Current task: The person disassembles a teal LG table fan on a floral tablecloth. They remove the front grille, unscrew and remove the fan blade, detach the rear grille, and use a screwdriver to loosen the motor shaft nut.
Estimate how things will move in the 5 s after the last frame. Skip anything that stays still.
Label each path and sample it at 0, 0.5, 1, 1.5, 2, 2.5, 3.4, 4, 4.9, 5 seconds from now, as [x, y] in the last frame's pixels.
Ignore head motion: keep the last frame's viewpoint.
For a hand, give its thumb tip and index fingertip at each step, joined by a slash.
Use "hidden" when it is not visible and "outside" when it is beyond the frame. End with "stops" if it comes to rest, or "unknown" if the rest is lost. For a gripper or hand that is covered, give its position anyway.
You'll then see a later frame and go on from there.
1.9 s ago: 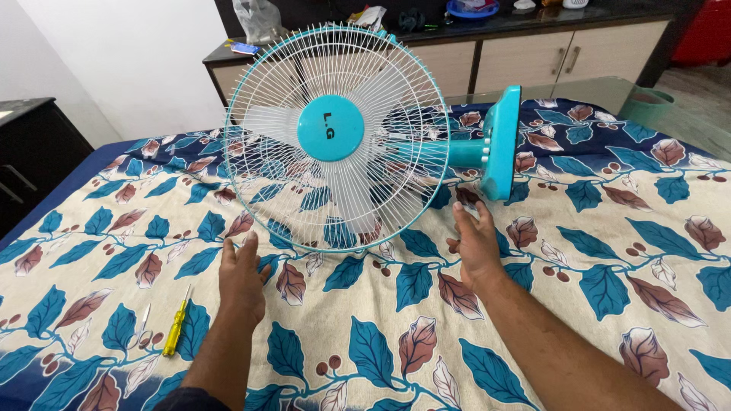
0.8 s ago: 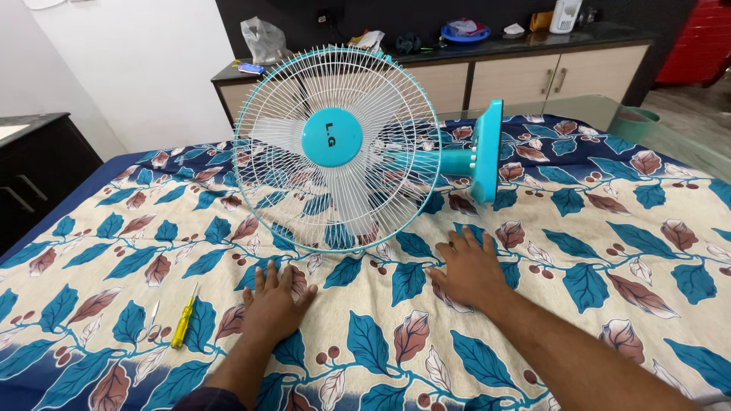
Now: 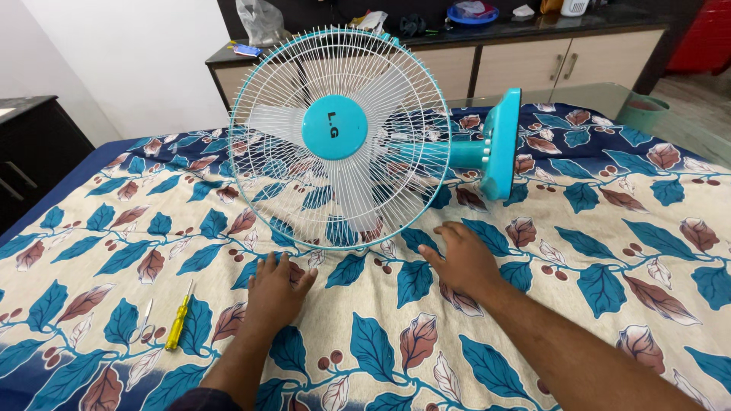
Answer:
left hand: [313, 274]/[285, 256] [265, 222]/[265, 223] [277, 219]/[274, 221] [283, 219]/[283, 222] [283, 218]/[280, 223] [304, 234]/[278, 221] [308, 245]/[266, 232] [309, 245]/[275, 225] [249, 245]/[259, 238] [244, 249]/[264, 241]
right hand: [422, 249]/[438, 230] [442, 187]/[427, 196] [413, 198]/[425, 197] [408, 208]/[420, 206] [407, 214]/[420, 210] [386, 232]/[435, 194] [336, 273]/[360, 242] [333, 264]/[347, 239] [331, 304]/[356, 245] [333, 313]/[359, 246]

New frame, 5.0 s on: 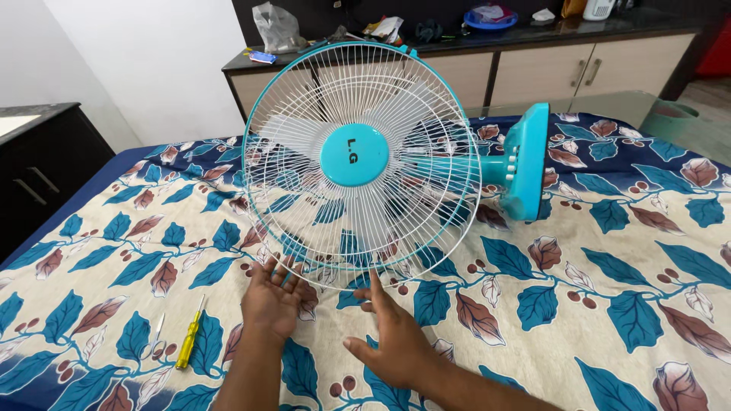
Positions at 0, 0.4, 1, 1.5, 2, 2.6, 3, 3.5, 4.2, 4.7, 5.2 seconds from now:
white front grille with teal LG badge: [354, 154] [358, 150] [347, 141] [199, 140] [15, 195] [100, 289] [106, 288] [98, 290] stops
yellow screwdriver: [190, 337] [190, 337] [190, 337] [190, 337] [190, 337] [190, 337] [207, 330] [260, 309] [268, 310] [253, 284] [224, 292]
left hand: [257, 269]/[277, 260] [275, 255]/[286, 261] [247, 247]/[271, 251] [11, 305]/[86, 311] outside [125, 346]/[103, 351] [145, 345]/[129, 347] [153, 337]/[118, 336] [247, 308]/[239, 312] [240, 295]/[236, 296] [222, 301]/[212, 300]
right hand: [349, 344]/[376, 271] [398, 293]/[402, 302] [457, 227]/[437, 224] [371, 233]/[346, 223] [221, 307]/[220, 295] [191, 379]/[180, 342] [208, 343]/[212, 324] [258, 318]/[263, 299] [408, 239]/[436, 237] [420, 242]/[428, 231] [437, 244]/[440, 237]

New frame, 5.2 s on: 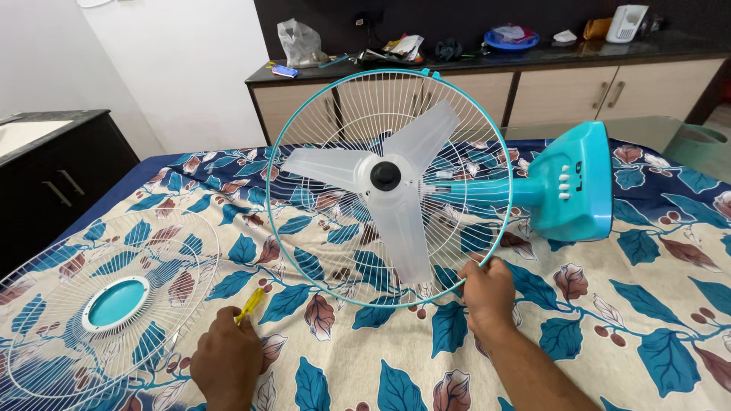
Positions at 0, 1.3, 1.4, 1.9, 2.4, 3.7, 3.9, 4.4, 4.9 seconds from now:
yellow screwdriver: [247, 308] [254, 285] stops
black round blade cap nut: [385, 176] [385, 182] [385, 180] [383, 179] [384, 179] [399, 179] stops
translucent three-blade fan propeller: [385, 179] [383, 181] [383, 179] [382, 182] [383, 178] [402, 177] stops
left hand: [245, 318]/[235, 316] [376, 221]/[373, 210] [379, 219]/[374, 206] [378, 222]/[374, 207] [348, 200]/[341, 188] [408, 183]/[387, 174] [408, 179]/[383, 184] [411, 179]/[387, 181] [412, 188]/[387, 181]
right hand: [466, 270]/[469, 262] [375, 200]/[393, 175] [373, 195]/[393, 174] [373, 189]/[380, 170] [385, 209]/[389, 171] [413, 245]/[428, 242] [412, 244]/[429, 243] [426, 240]/[439, 232] [451, 216]/[458, 206]

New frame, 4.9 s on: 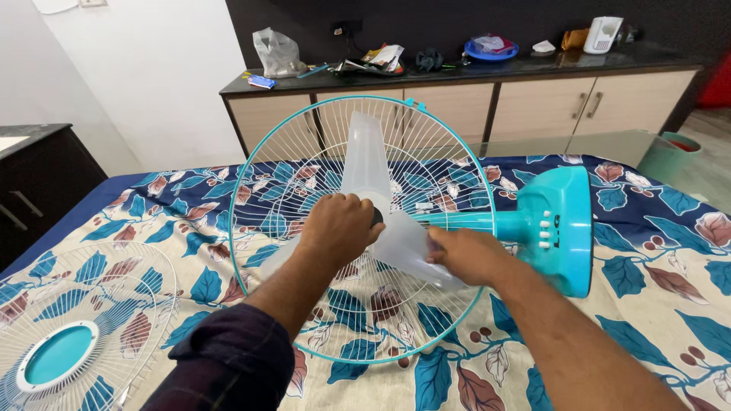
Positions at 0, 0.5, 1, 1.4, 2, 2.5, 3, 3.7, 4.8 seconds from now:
black round blade cap nut: [371, 217] [367, 218] [359, 222] [359, 222] [359, 222] [359, 222] [359, 222] [358, 222] [382, 361]
translucent three-blade fan propeller: [370, 218] [366, 218] [360, 226] [353, 224] stops
left hand: [382, 230]/[354, 222] [355, 235]/[372, 205] [323, 320]/[287, 289] [313, 323]/[281, 296] [312, 324]/[282, 296] [313, 325]/[283, 296] [313, 327]/[283, 297] [314, 327]/[283, 298] [310, 333]/[282, 298]
right hand: [427, 259]/[434, 244] [427, 217]/[437, 197] [395, 278]/[388, 211] [386, 275]/[384, 228] [381, 275]/[387, 214] [381, 266]/[385, 234] [383, 244]/[397, 231] [350, 250]/[375, 209] [379, 384]/[388, 341]

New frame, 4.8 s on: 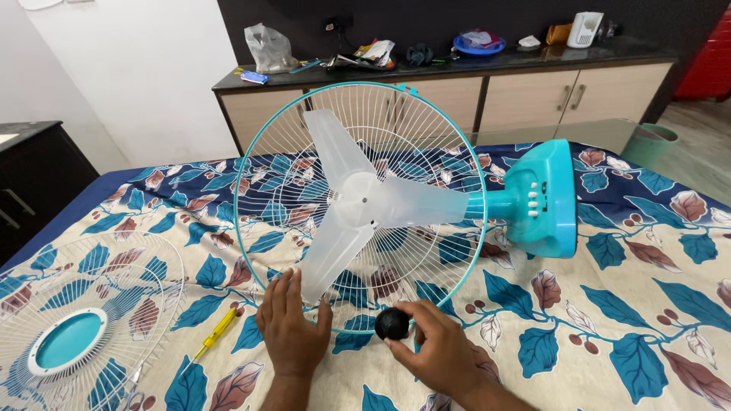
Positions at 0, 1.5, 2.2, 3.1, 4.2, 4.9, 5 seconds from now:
black round blade cap nut: [392, 324] [259, 364] outside [174, 349] [176, 360] stops
left hand: [323, 303]/[295, 271] [255, 377]/[250, 360] outside [157, 355]/[154, 356] [302, 303]/[269, 299] [310, 309]/[296, 318] [311, 309]/[296, 319]
right hand: [390, 344]/[397, 306] outside/[305, 362] outside/[307, 379] outside/[308, 378] [395, 281]/[391, 282] [369, 199]/[362, 209] [368, 198]/[363, 206]

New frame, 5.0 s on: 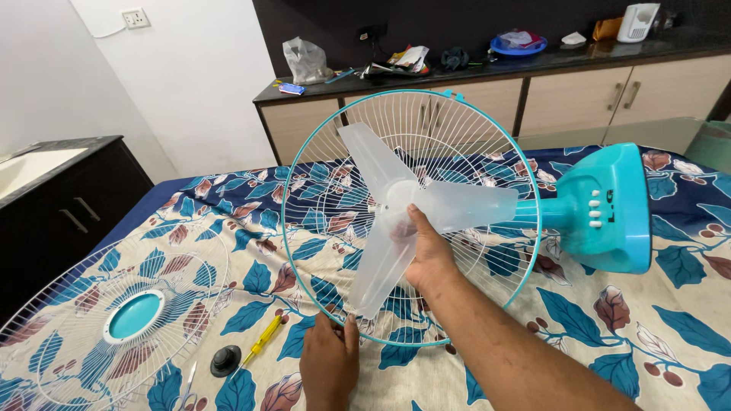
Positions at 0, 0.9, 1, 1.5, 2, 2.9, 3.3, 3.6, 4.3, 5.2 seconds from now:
yellow screwdriver: [260, 341] [260, 341] [260, 341] [260, 341] [260, 341] [260, 341] [260, 341] [260, 341] [261, 344] [294, 355]
translucent three-blade fan propeller: [404, 208] [409, 277] [423, 297] [483, 387] outside outside stops
left hand: [353, 319]/[338, 329] [349, 321]/[334, 331] [342, 318]/[327, 319] [334, 345]/[322, 332] [348, 357]/[339, 351] [364, 363]/[350, 358] [362, 361]/[351, 355] [357, 359]/[346, 354] [261, 362]/[248, 348] [260, 355]/[263, 349]
right hand: [411, 209]/[405, 216] [426, 301]/[418, 283] [441, 322]/[430, 299] [515, 407]/[489, 365] outside [657, 390]/[681, 371] [506, 311]/[527, 302] [476, 320]/[523, 290] [468, 339]/[486, 360] [439, 371]/[447, 366]

